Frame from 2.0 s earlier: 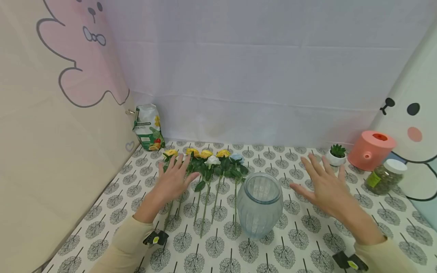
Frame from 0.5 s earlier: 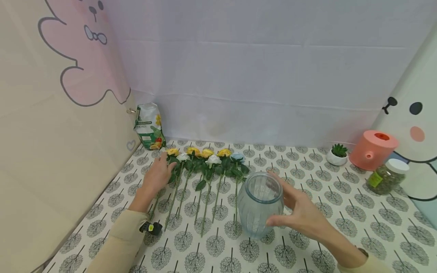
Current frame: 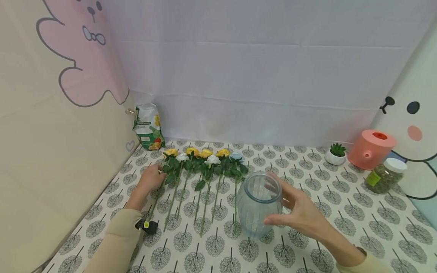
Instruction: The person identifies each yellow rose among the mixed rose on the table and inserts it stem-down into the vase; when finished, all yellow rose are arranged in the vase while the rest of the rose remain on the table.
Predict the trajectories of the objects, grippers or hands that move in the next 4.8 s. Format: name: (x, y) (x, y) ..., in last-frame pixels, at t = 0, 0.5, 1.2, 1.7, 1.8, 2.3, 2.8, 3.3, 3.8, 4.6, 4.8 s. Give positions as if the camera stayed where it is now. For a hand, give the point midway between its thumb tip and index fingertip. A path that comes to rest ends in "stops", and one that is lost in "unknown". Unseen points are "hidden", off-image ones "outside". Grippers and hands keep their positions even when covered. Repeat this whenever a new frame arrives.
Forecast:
yellow rose: (166, 174) (166, 174) (164, 173) (159, 170) (158, 168) (153, 153) (185, 152) (192, 140) (209, 110) (242, 144) (243, 148)
left hand: (163, 172) (162, 172) (159, 172) (157, 165) (157, 165) (152, 151) (179, 152) (188, 139) (205, 111) (236, 138) (237, 139)

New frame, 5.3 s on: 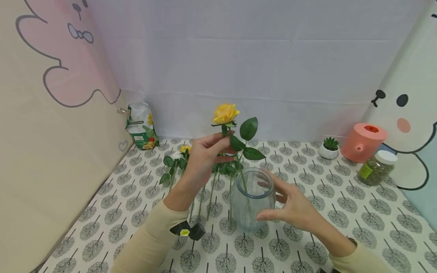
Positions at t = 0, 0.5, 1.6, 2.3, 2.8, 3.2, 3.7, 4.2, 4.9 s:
yellow rose: (238, 152) (246, 163) (253, 171) stops
left hand: (232, 139) (242, 151) (251, 162) (219, 150) (189, 147) (185, 154) (186, 158) (183, 157) (184, 151)

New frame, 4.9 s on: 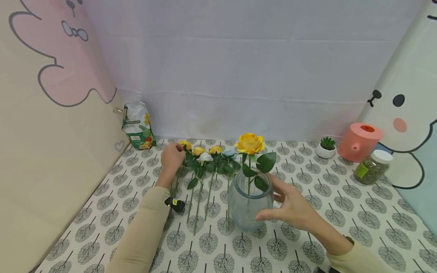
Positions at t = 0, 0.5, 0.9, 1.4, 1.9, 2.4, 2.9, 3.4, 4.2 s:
yellow rose: (184, 162) (180, 153) (177, 151) (179, 143) (177, 138) (183, 138) (180, 132) (163, 124) (210, 143)
left hand: (182, 151) (180, 140) (173, 135) (171, 129) (167, 124) (173, 122) (166, 116) (142, 112) (197, 136)

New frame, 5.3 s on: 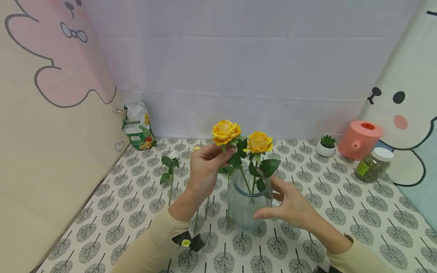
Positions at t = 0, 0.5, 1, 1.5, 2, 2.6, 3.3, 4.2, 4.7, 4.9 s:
yellow rose: (238, 158) (242, 163) (245, 167) stops
left hand: (231, 148) (239, 154) (244, 157) (245, 159) (236, 157) (203, 141) (189, 161) (191, 159) (191, 159) (189, 156)

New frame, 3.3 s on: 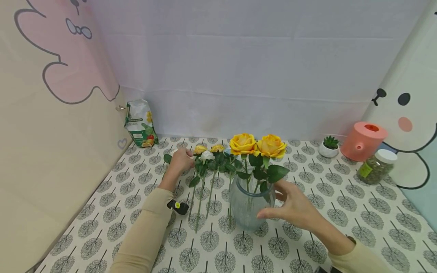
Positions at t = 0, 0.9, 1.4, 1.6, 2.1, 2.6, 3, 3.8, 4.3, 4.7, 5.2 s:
yellow rose: (197, 168) (197, 169) (196, 168) (195, 166) (192, 162) (191, 160) (192, 152) (178, 132) (185, 132) (183, 136) (202, 141)
left hand: (190, 160) (193, 158) (193, 158) (191, 155) (189, 150) (191, 146) (191, 137) (162, 112) (167, 115) (171, 126) (192, 132)

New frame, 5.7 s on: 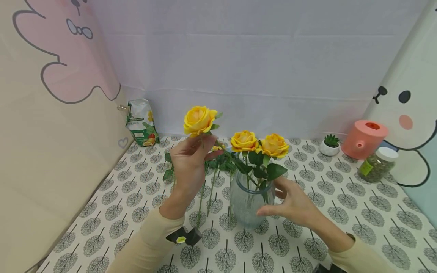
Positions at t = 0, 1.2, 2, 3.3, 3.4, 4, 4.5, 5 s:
yellow rose: (218, 144) (243, 158) (247, 163) (245, 166) stops
yellow rose: (216, 166) (216, 166) (216, 166) (216, 166) (216, 166) (216, 166) (216, 166) (215, 157)
left hand: (211, 137) (240, 151) (247, 159) (219, 155) (217, 159) (216, 168) (216, 167) (211, 155)

